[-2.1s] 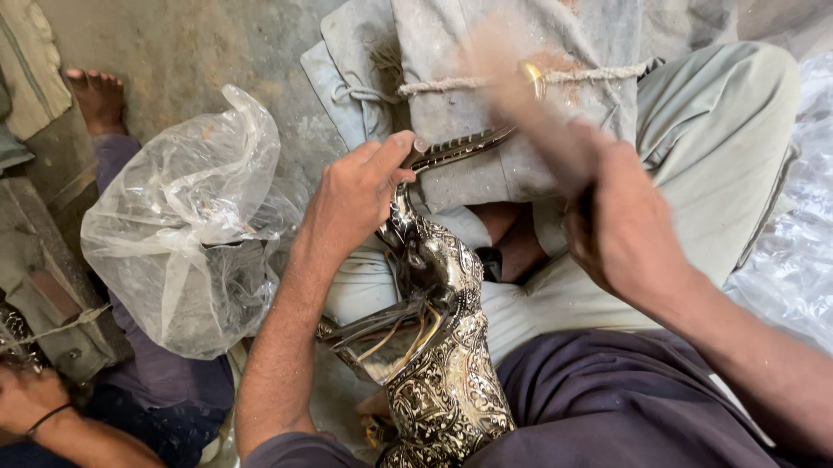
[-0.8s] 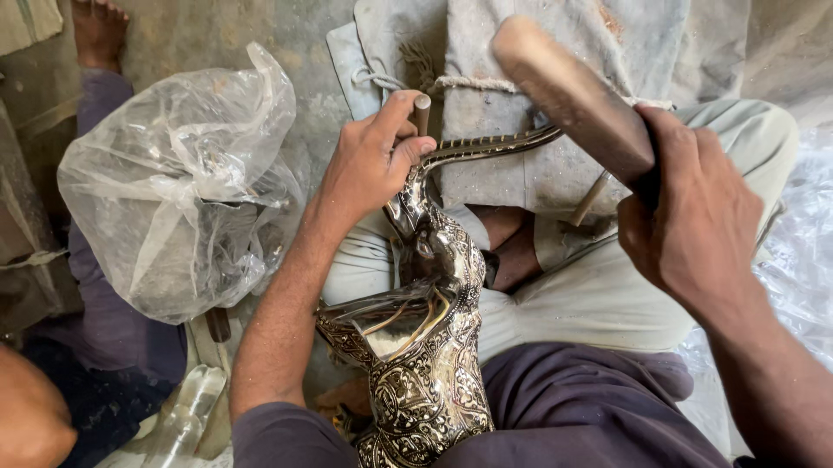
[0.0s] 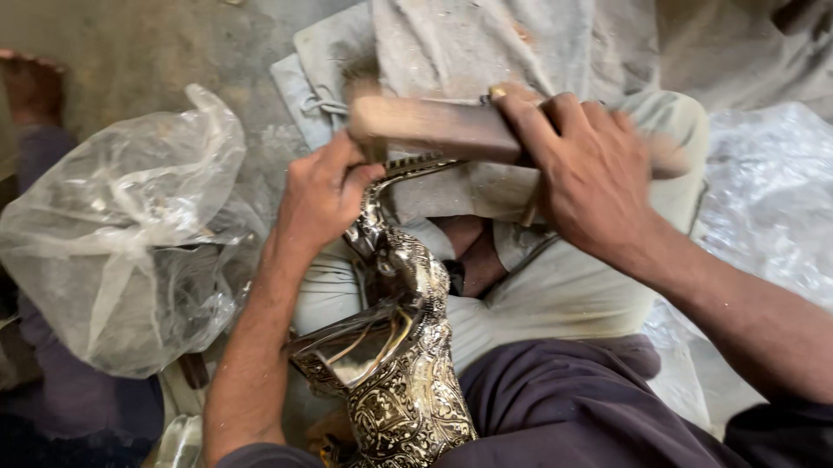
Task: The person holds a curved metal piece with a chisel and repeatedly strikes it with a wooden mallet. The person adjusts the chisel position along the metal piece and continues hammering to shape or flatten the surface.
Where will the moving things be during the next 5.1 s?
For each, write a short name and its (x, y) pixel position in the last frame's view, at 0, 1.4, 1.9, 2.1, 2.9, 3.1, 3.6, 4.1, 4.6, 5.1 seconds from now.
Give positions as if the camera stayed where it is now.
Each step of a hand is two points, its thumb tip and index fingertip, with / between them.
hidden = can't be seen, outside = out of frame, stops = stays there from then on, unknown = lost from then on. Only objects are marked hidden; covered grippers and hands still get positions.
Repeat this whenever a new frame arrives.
wooden mallet bar: (508, 137) (546, 86) (519, 149) (517, 124) (508, 150) (527, 153) (484, 109) (472, 101) (474, 102) (506, 119)
small metal chisel: hidden (372, 144) (366, 156) (365, 160) (365, 157) (349, 160) (342, 157) (342, 152) (345, 153) (320, 165)
left hand: (377, 166)/(363, 129) (373, 165)/(368, 130) (366, 168)/(361, 133) (363, 179)/(359, 143) (365, 179)/(361, 154) (356, 171)/(346, 144) (357, 169)/(336, 150) (355, 169)/(334, 144) (356, 173)/(334, 152) (342, 179)/(319, 156)
right hand: (553, 150)/(523, 88) (561, 162)/(536, 76) (548, 188)/(522, 97) (539, 187)/(526, 96) (538, 188)/(521, 102) (545, 188)/(525, 110) (518, 130)/(491, 67) (535, 125)/(488, 78) (533, 130)/(489, 76) (560, 151)/(523, 80)

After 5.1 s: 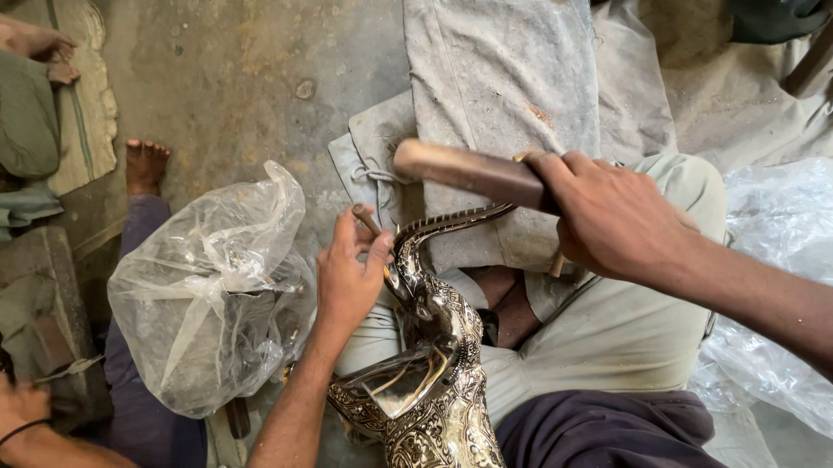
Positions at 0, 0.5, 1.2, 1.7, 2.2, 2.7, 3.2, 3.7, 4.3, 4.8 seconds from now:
wooden mallet bar: (527, 187) (531, 187) (515, 190) (537, 210) (537, 219) (536, 199) (530, 193) (508, 179) (484, 177) (530, 178)
small metal chisel: (372, 225) (403, 225) (407, 222) (412, 227) (414, 229) (417, 224) (382, 233) stops
left hand: (389, 237)/(372, 218) (414, 242)/(397, 220) (418, 242)/(402, 227) (418, 243)/(404, 225) (419, 244)/(408, 220) (423, 242)/(412, 214) (397, 239)/(375, 226) (401, 239)/(378, 240) (400, 238)/(379, 232) (399, 241)/(380, 240)
right hand: (576, 213)/(539, 157) (561, 210)/(526, 156) (557, 217)/(524, 167) (557, 227)/(528, 180) (569, 238)/(536, 188) (551, 239)/(536, 167) (564, 220)/(524, 154) (511, 194)/(480, 151) (515, 188)/(478, 146) (514, 194)/(493, 157)

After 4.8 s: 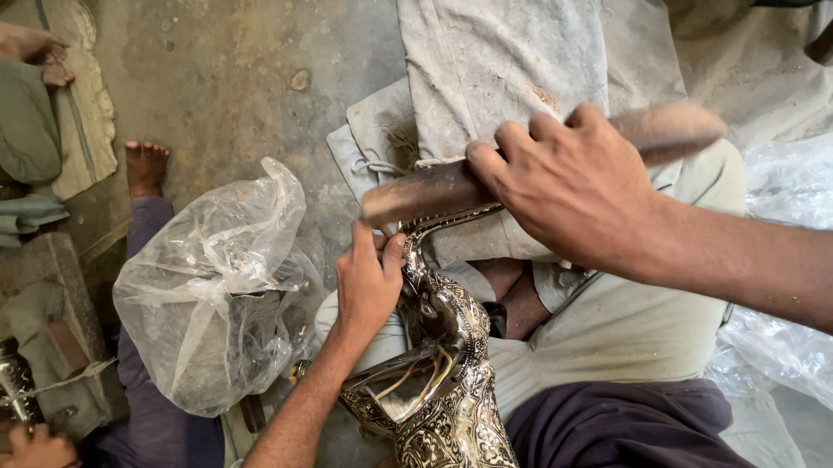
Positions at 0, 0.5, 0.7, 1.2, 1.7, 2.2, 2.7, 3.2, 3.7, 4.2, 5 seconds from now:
wooden mallet bar: (534, 166) (493, 180) (457, 174) (463, 151) (399, 194) (454, 169) (458, 164) (501, 166) (535, 196) (562, 174) (557, 220)
small metal chisel: (385, 231) (350, 245) (359, 254) (366, 257) (366, 249) (367, 254) (372, 255) (370, 254) (396, 224) (420, 223) (419, 230)
left hand: (399, 235)/(379, 234) (366, 246)/(354, 242) (381, 250)/(367, 248) (387, 247)/(378, 244) (387, 247)/(383, 248) (388, 247)/(380, 244) (390, 246)/(382, 248) (383, 249)/(382, 248) (409, 240)/(395, 210) (426, 245)/(406, 228) (423, 248)/(410, 228)
right hand: (516, 184)/(494, 145) (535, 202)/(487, 139) (503, 173)/(453, 129) (417, 178)/(393, 146) (419, 190)/(404, 164) (420, 184)/(417, 163) (426, 191)/(414, 165) (446, 202)/(422, 156) (559, 247)/(560, 187) (574, 246)/(566, 187) (578, 243)/(557, 189)

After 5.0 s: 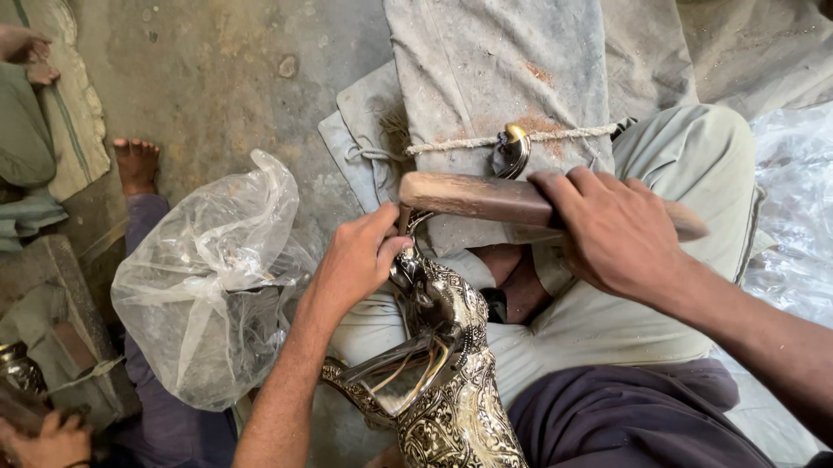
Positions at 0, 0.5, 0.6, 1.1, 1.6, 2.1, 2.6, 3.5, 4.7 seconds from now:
wooden mallet bar: (547, 207) (529, 196) (527, 197) (541, 205) (554, 171) (592, 214) (769, 239) (731, 199) (416, 117)
small metal chisel: (404, 222) (402, 218) (403, 225) (405, 223) (400, 216) (353, 212) (366, 182) (375, 202) (383, 212)
left hand: (409, 240)/(394, 220) (409, 241)/(395, 218) (409, 240)/(396, 218) (407, 243)/(398, 214) (401, 237)/(398, 206) (373, 223)/(355, 205) (386, 199)/(365, 176) (394, 210)/(376, 199) (405, 218)/(383, 213)
right hand: (569, 229)/(545, 174) (562, 230)/(539, 172) (553, 233)/(536, 165) (561, 233)/(535, 157) (556, 239)/(560, 160) (618, 259)/(618, 201) (735, 267)/(727, 261) (695, 225)/(710, 224) (487, 137)/(448, 96)

